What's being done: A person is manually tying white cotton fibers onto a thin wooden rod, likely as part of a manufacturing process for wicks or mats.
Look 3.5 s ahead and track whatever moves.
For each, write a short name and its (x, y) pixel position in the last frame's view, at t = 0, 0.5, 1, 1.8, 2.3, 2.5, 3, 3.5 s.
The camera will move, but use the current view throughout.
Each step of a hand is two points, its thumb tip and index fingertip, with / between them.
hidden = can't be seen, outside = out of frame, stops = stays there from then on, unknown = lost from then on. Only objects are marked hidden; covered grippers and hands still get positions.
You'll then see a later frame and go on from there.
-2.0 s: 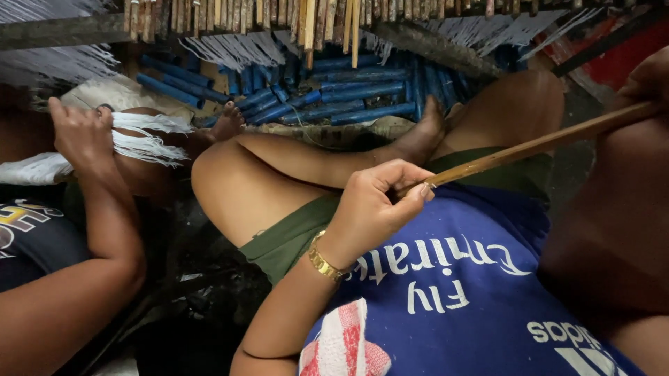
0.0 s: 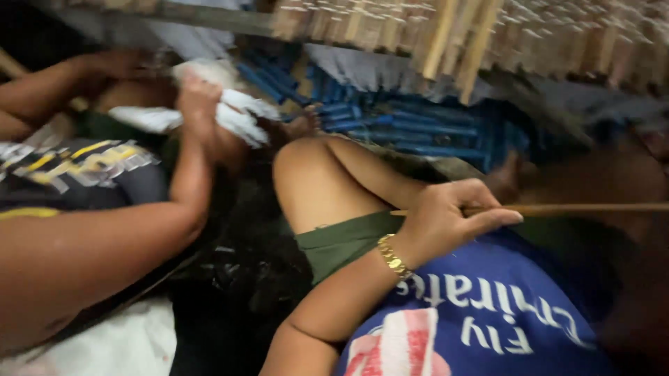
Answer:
thin wooden rod: (544, 209) (540, 210) (608, 259) outside outside outside outside outside
left hand: (514, 217)/(496, 218) (509, 216)/(509, 205) (523, 236)/(519, 222) (651, 60)/outside outside outside outside outside

